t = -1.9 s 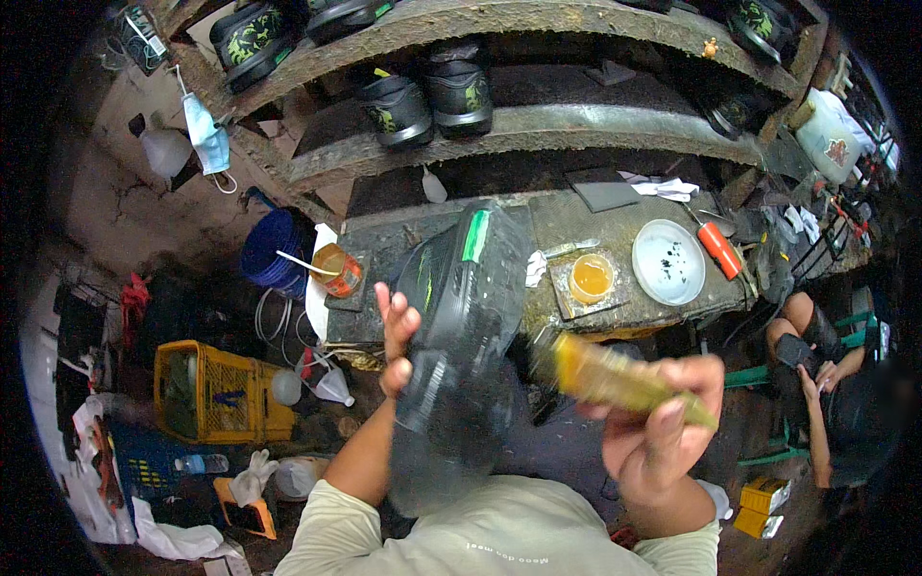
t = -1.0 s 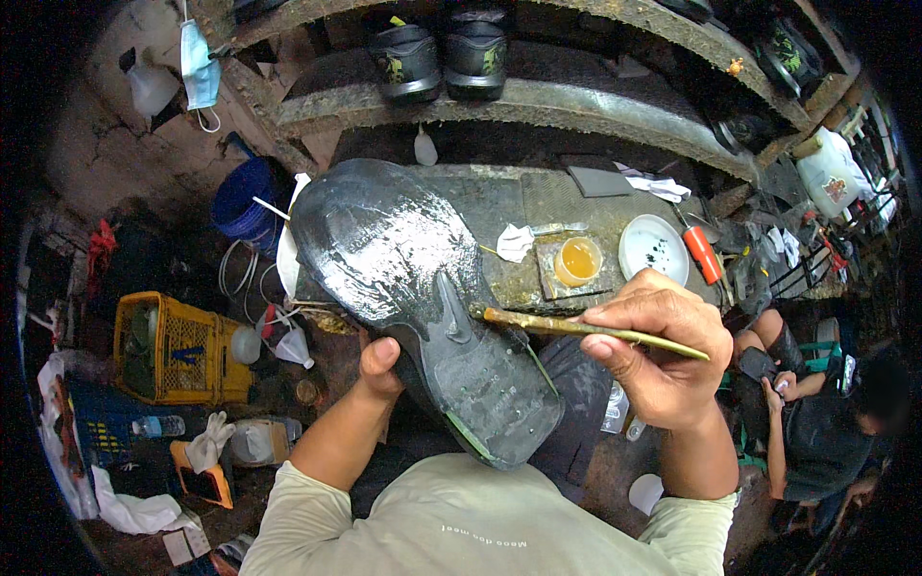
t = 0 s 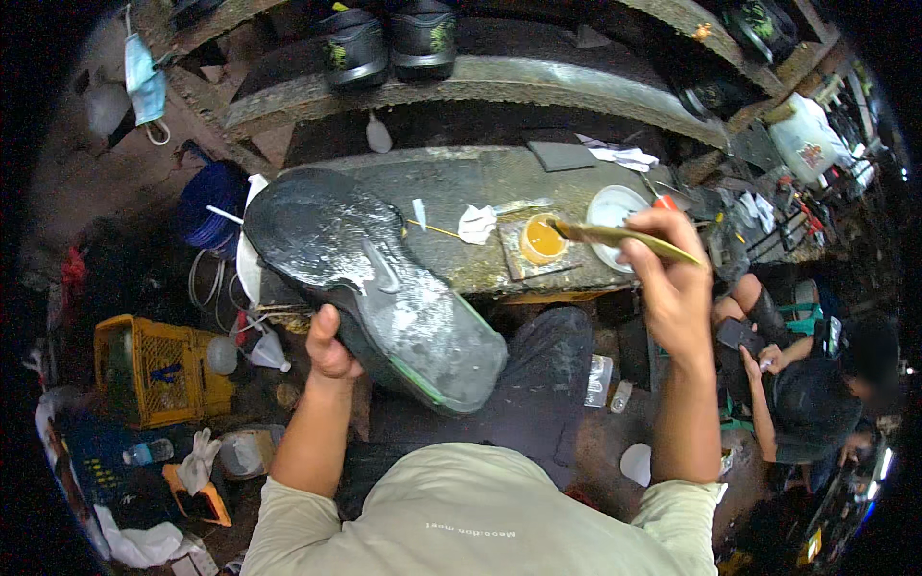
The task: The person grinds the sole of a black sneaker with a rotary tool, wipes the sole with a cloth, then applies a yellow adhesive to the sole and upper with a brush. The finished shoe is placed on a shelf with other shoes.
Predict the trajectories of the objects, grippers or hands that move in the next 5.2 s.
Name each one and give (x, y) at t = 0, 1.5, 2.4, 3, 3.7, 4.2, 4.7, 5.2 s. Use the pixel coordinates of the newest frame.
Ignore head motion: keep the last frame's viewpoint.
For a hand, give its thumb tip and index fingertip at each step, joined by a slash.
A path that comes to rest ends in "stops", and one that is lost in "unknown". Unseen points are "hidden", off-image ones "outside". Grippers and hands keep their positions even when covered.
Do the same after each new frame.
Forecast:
black sneaker with green accents: (375, 285) (334, 296) (466, 314) (407, 286) (361, 268) (367, 268) stops
flat glue brush with yellowish handle: (627, 239) (557, 326) (610, 186) (603, 222) (481, 345) (479, 356) (486, 358) (493, 359)
left hand: (318, 312)/(371, 264) (374, 340)/(356, 285) (400, 299)/(438, 254) (326, 267)/(428, 243) (275, 299)/(356, 236) (281, 296)/(364, 239) (283, 304)/(372, 246) (287, 296)/(371, 243)
right hand: (623, 252)/(624, 240) (591, 329)/(602, 303) (635, 211)/(621, 181) (657, 243)/(626, 199) (479, 353)/(471, 322) (476, 369)/(460, 343) (479, 371)/(468, 346) (488, 369)/(481, 345)

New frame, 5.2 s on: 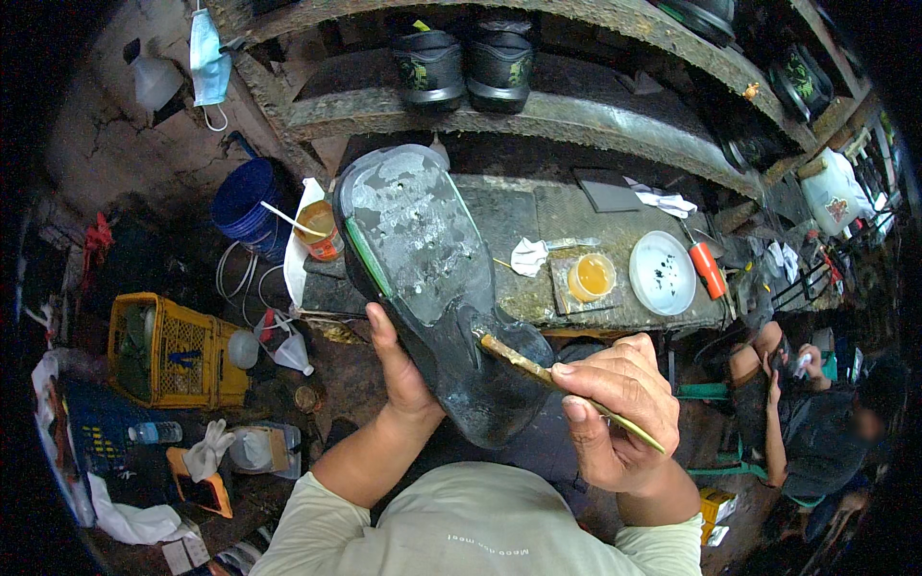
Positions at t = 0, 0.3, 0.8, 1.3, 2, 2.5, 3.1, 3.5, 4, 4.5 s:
black sneaker with green accents: (436, 292) (437, 294) (437, 295) (439, 296) (471, 394) (473, 401) (473, 403) (483, 405) (479, 399) (483, 408)
flat glue brush with yellowish handle: (566, 386) (570, 395) (612, 402) (599, 433) (627, 371) (614, 356) (634, 356) (646, 361) (657, 363) (676, 368)
left hand: (350, 305)/(436, 264) (352, 297)/(436, 257) (349, 294)/(443, 260) (344, 291)/(449, 258) (519, 428)/(543, 369) (518, 432)/(537, 382) (519, 439)/(533, 379) (514, 410)/(541, 369) (483, 381)/(505, 361) (516, 423)/(544, 349)
right hand: (557, 395)/(560, 373) (560, 403)/(562, 382) (604, 405)/(601, 385) (598, 428)/(592, 404) (627, 393)/(633, 354) (604, 376)/(609, 343) (626, 373)/(628, 347) (640, 377)/(641, 353) (650, 388)/(649, 357) (675, 391)/(677, 357)

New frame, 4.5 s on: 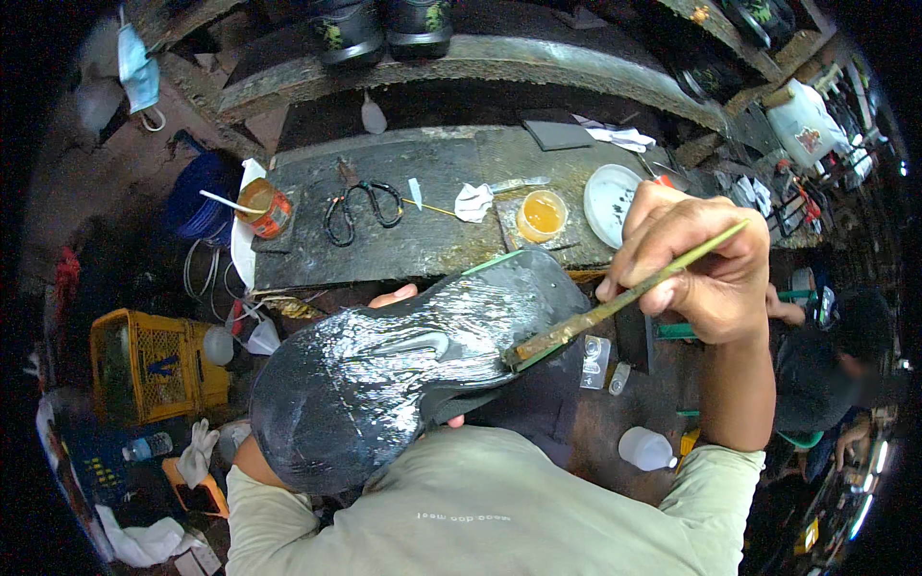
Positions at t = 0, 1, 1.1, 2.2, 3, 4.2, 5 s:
black sneaker with green accents: (411, 363) (419, 368) (418, 367) (377, 267) (399, 281) (411, 293) (403, 301)
flat glue brush with yellowish handle: (624, 298) (616, 312) (619, 306) (590, 215) (634, 311) (640, 311) (636, 337)
left hand: (452, 377)/(470, 291) (495, 400)/(486, 276) (489, 398)/(482, 275) (310, 277)/(368, 230) (397, 356)/(316, 235) (416, 380)/(326, 235) (386, 363)/(337, 255)
right hand: (625, 326)/(626, 286) (610, 337)/(610, 304) (617, 324)/(616, 296) (592, 218)/(588, 212) (638, 328)/(666, 291) (637, 325)/(648, 293) (621, 358)/(658, 325)

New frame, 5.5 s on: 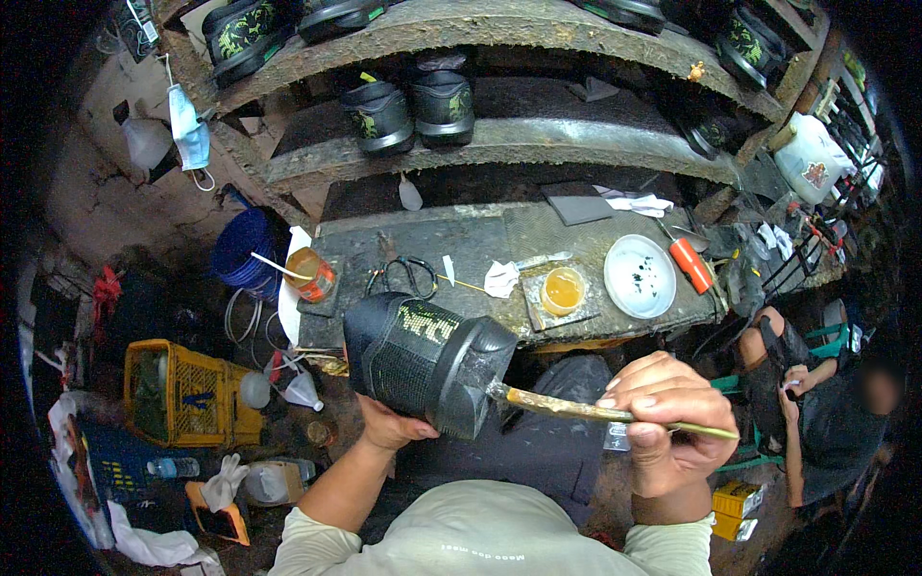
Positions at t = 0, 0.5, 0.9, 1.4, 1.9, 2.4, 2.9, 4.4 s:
black sneaker with green accents: (429, 364) (442, 370) (452, 367) (462, 366) (452, 364) (427, 372) (413, 382) (420, 356)
flat glue brush with yellowish handle: (612, 413) (619, 367) (611, 355) (594, 367) (624, 360) (588, 457) (577, 450) (476, 415)
left hand: (385, 405)/(390, 337) (425, 421)/(389, 323) (440, 430)/(422, 335) (447, 417)/(459, 341) (416, 406)/(448, 336) (394, 359)/(428, 338) (384, 358)/(416, 329) (440, 401)/(417, 351)
right hand: (610, 431)/(634, 402) (625, 370)/(623, 340) (627, 358)/(626, 331) (603, 391)/(615, 360) (652, 388)/(661, 354) (575, 503)/(618, 467) (563, 497)/(601, 464) (504, 462)/(498, 452)

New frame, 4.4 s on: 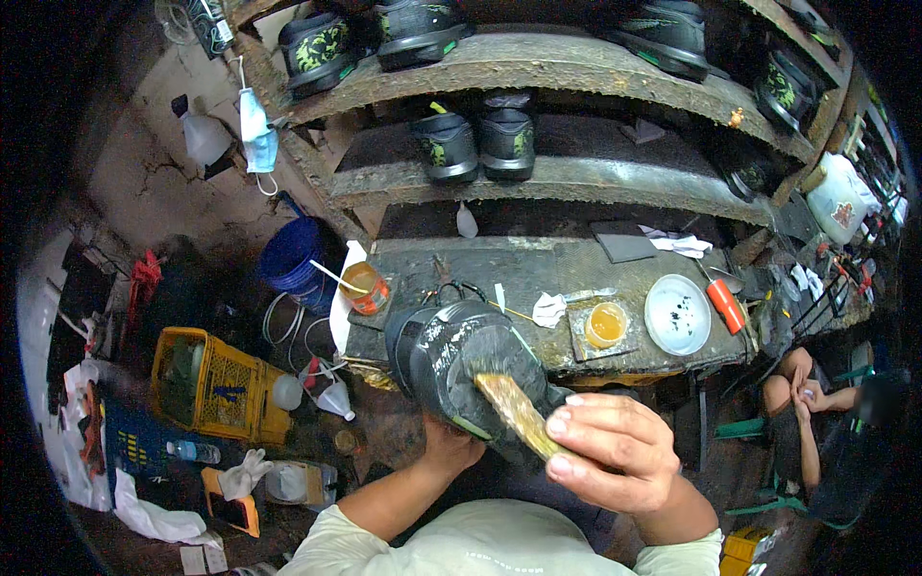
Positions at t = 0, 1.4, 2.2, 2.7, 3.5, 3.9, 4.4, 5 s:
black sneaker with green accents: (468, 374) (447, 413) (462, 394) (479, 377) (469, 395) (462, 377) (482, 376) (495, 379)
flat glue brush with yellowish handle: (530, 425) (593, 429) (610, 387) (587, 383) (617, 424) (644, 393) (617, 362) (633, 329)
left hand: (483, 418)/(465, 370) (469, 391)/(490, 372) (479, 392)/(488, 367) (496, 419)/(472, 379) (441, 418)/(455, 372) (432, 411)/(437, 356) (459, 430)/(426, 356) (451, 408)/(475, 356)
right hand: (548, 470)/(548, 457) (604, 449)/(630, 419) (628, 390)/(634, 368) (583, 409)/(604, 390) (605, 439)/(626, 415) (659, 411)/(669, 379) (601, 373)/(616, 339) (679, 328)/(656, 298)

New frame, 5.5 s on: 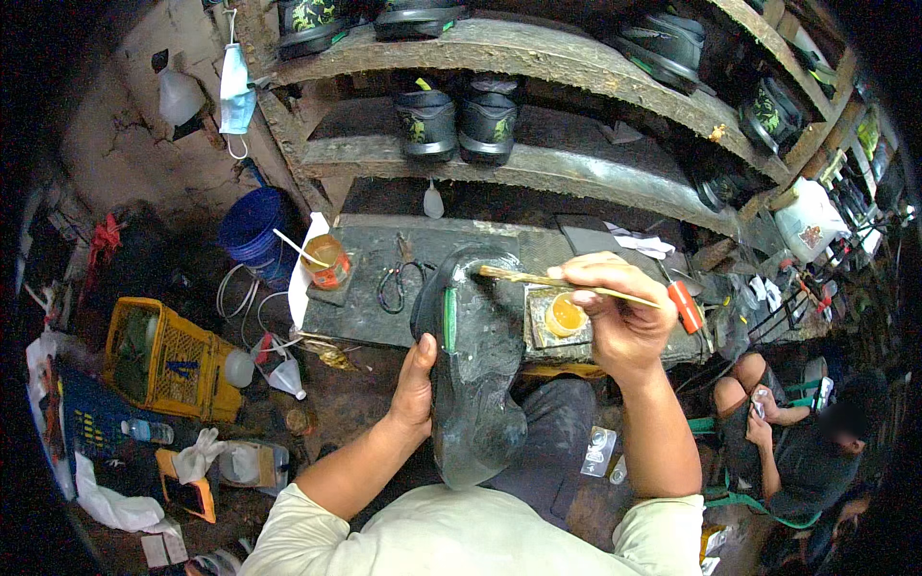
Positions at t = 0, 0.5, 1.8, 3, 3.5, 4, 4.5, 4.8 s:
black sneaker with green accents: (470, 360) (468, 364) hidden (414, 346) (446, 360) (434, 354) (406, 340) (388, 329)
flat glue brush with yellowish handle: (565, 284) (546, 295) hidden (612, 313) (594, 321) (649, 290) (629, 317) (630, 316)
left hand: (420, 331)/(478, 321) (415, 316)/(477, 320) (698, 263)/(691, 169) (373, 298)/(428, 311) (420, 305)/(470, 336) (401, 300)/(467, 329) (364, 295)/(439, 309) (350, 283)/(415, 279)
right hand: (573, 294)/(566, 280) (555, 287)/(550, 279) (746, 359)/(729, 355) (621, 305)/(619, 303) (616, 321)/(614, 307) (673, 298)/(668, 282) (646, 316)/(637, 308) (651, 318)/(638, 309)

